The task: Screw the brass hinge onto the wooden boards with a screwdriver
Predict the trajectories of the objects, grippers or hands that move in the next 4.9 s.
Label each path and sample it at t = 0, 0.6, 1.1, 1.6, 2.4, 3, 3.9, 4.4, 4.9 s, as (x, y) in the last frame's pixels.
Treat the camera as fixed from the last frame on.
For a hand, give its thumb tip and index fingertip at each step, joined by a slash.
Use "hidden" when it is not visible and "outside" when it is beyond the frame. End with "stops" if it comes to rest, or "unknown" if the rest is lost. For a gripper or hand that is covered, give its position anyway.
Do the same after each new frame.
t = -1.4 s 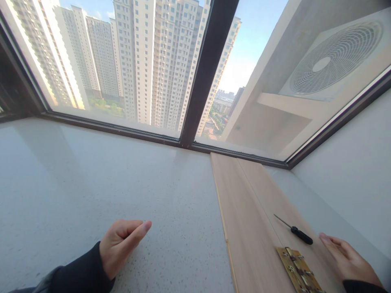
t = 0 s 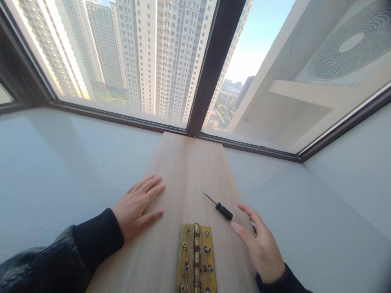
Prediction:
black-handled screwdriver: (219, 208) (220, 200) (235, 227) (232, 229) (222, 230) (226, 244) (230, 265) (228, 242) (226, 234)
left hand: (163, 209)/(164, 187) (158, 205)/(163, 188) (155, 204)/(161, 191) stops
right hand: (235, 221)/(238, 207) (225, 197)/(223, 193) (235, 213)/(236, 219) (231, 217)/(233, 222) (221, 238)/(216, 213) (232, 259)/(222, 235) (237, 252)/(221, 265) (247, 249)/(227, 237) (247, 239)/(228, 231)

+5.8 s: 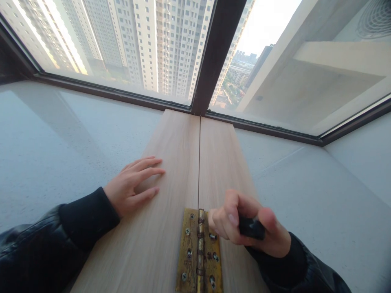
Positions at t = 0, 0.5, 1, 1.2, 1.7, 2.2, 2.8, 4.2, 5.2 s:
black-handled screwdriver: (244, 225) (248, 220) (251, 230) (242, 233) (239, 223) (248, 217) (256, 213) (249, 252) (247, 255)
right hand: (264, 212)/(234, 229) (265, 198)/(242, 225) (266, 213)/(241, 234) (275, 254)/(243, 238) (284, 237)/(245, 231) (286, 217)/(246, 217) (281, 217)/(267, 227) (280, 271)/(267, 250) outside/(254, 251)

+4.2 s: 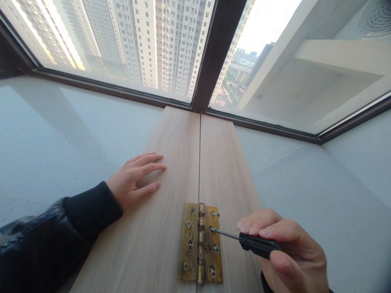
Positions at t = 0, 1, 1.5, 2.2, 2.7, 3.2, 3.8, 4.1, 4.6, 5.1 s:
black-handled screwdriver: (248, 242) (247, 245) (249, 239) (244, 238) (241, 243) (244, 238) (243, 240) (246, 241) (253, 224) (246, 222)
right hand: (278, 258)/(266, 239) (269, 282)/(254, 241) (274, 251)/(267, 228) (281, 251)/(249, 250) (275, 254)/(244, 244) (268, 249)/(245, 241) (274, 258)/(263, 236) (271, 240)/(248, 227) (293, 212)/(281, 204) (285, 216)/(271, 214)

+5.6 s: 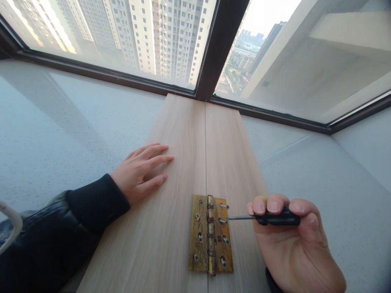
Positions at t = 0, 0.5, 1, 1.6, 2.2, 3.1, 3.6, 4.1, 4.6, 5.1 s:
black-handled screwdriver: (263, 217) (264, 222) (266, 234) (261, 232) (269, 228) (260, 224) (274, 229) (271, 229) (271, 231) (270, 235)
right hand: (307, 213)/(292, 211) (310, 219)/(294, 216) (301, 251)/(296, 237) (314, 256)/(283, 231) (304, 212)/(270, 237) (317, 229)/(278, 215) (304, 228)/(263, 212) (298, 205)/(274, 236) (307, 209)/(281, 231) (316, 217)/(275, 235)

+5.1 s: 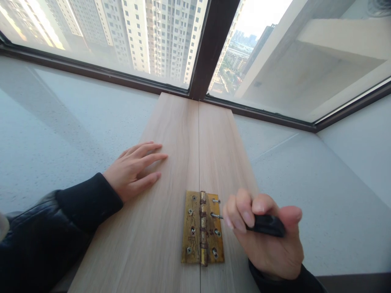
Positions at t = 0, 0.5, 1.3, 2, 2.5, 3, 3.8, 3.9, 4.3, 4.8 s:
black-handled screwdriver: (255, 223) (253, 218) (256, 216) (252, 224) (258, 226) (258, 216) (272, 216) (278, 228) (265, 235) (262, 244)
right hand: (294, 205)/(259, 222) (302, 217)/(254, 217) (300, 200)/(255, 215) (301, 228)/(262, 228) (305, 232)/(267, 232) (297, 203)/(267, 221) (304, 199)/(289, 226) (314, 206)/(296, 236) (303, 228)/(280, 253) (309, 262)/(260, 254)

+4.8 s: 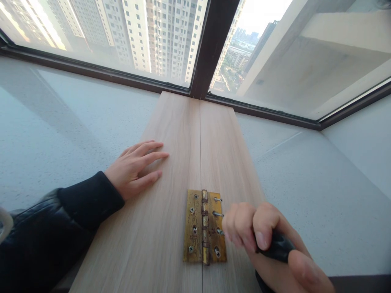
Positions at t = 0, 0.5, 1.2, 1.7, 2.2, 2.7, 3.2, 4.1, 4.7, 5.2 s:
black-handled screwdriver: (266, 243) (251, 259) (258, 257) (259, 239) (249, 243) (252, 244) (250, 241) (249, 247) (265, 243) (252, 249)
right hand: (316, 263)/(264, 254) outside/(252, 254) (295, 288)/(257, 253) (319, 271)/(259, 240) (289, 244)/(246, 246) (306, 278)/(253, 242) (307, 262)/(250, 237) (327, 280)/(263, 251) (343, 257)/(275, 271) (293, 249)/(257, 252)

